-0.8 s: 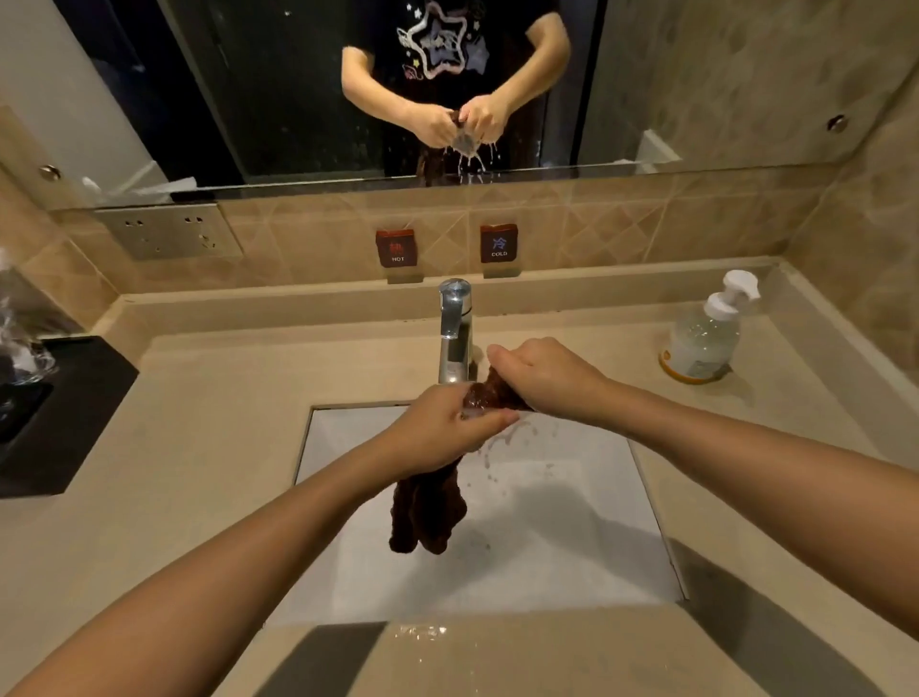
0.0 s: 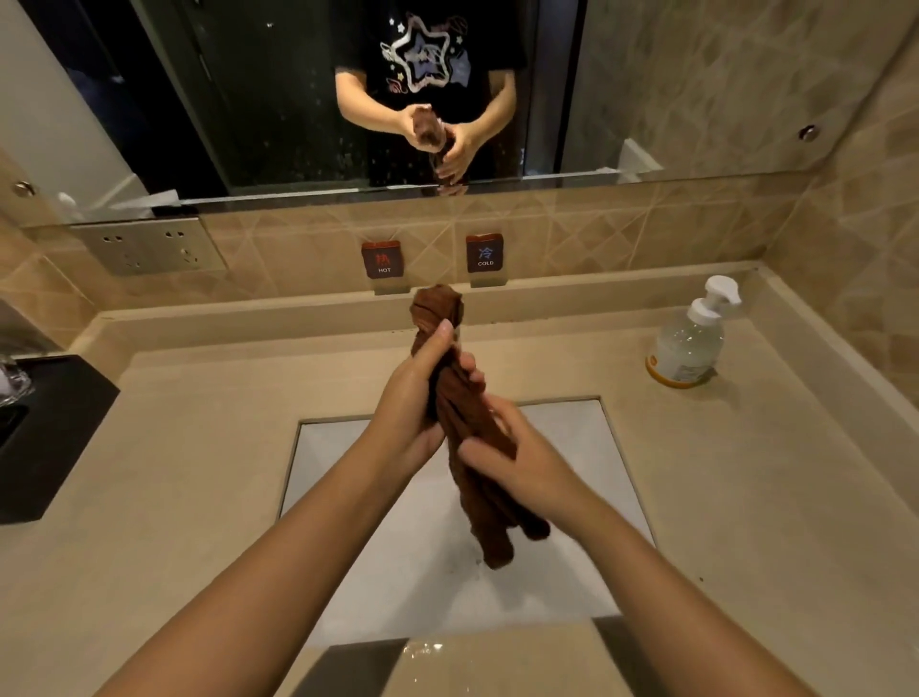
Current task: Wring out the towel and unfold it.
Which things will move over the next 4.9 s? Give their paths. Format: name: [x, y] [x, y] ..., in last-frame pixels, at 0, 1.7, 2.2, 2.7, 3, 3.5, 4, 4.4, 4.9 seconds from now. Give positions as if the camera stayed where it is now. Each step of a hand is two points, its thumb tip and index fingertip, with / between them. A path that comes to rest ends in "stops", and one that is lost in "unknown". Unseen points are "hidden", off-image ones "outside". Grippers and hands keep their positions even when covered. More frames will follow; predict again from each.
brown towel: [462, 417] [465, 481] [462, 491] [491, 485] [484, 505] [496, 509] [488, 511] [513, 496] [505, 525]
left hand: [460, 328]/[468, 351] [493, 467]/[526, 448] [492, 480]/[491, 477] [532, 467]/[552, 469] [521, 481]/[515, 494] [541, 488]/[531, 500] [532, 511]/[517, 503] unknown
right hand: [454, 436]/[464, 395] [452, 336]/[439, 353] [432, 363]/[452, 392] [515, 319]/[510, 369] [459, 379]/[470, 411] [481, 400]/[484, 437] [448, 387]/[460, 420] [531, 347]/[530, 404] [473, 383]/[498, 429]

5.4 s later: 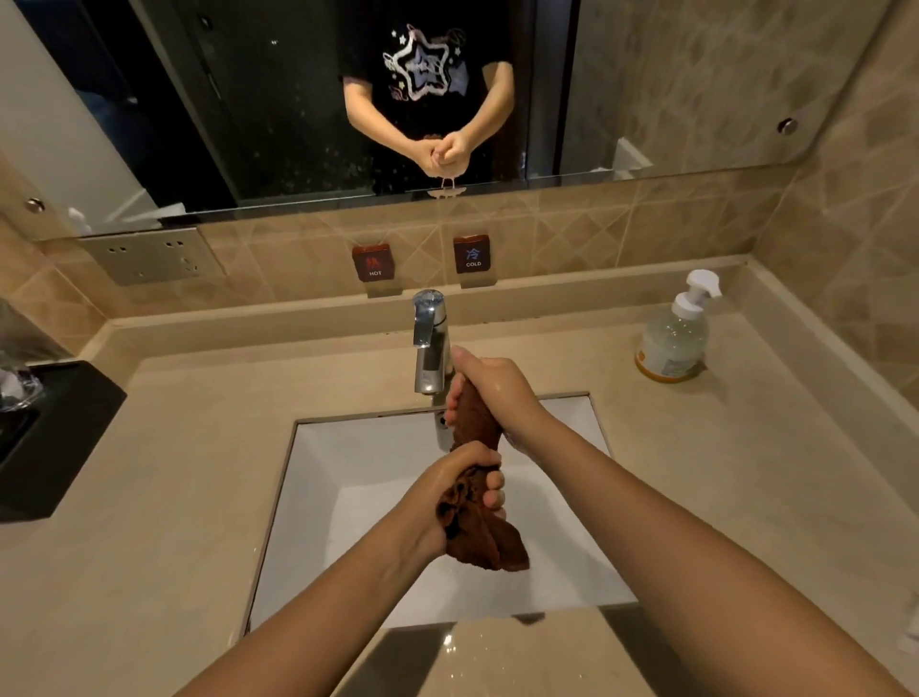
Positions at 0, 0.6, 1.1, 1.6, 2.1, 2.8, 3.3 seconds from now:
brown towel: [472, 477] [437, 373] [445, 400] [502, 427] [495, 454] [518, 433] [526, 450]
left hand: [503, 461]/[493, 470] [470, 365]/[503, 364] unknown
right hand: [453, 346]/[447, 391] [483, 367]/[478, 373] [519, 320]/[510, 364] [502, 393]/[514, 389] [507, 408]/[507, 430] [536, 361]/[542, 404] [550, 389]/[544, 424]

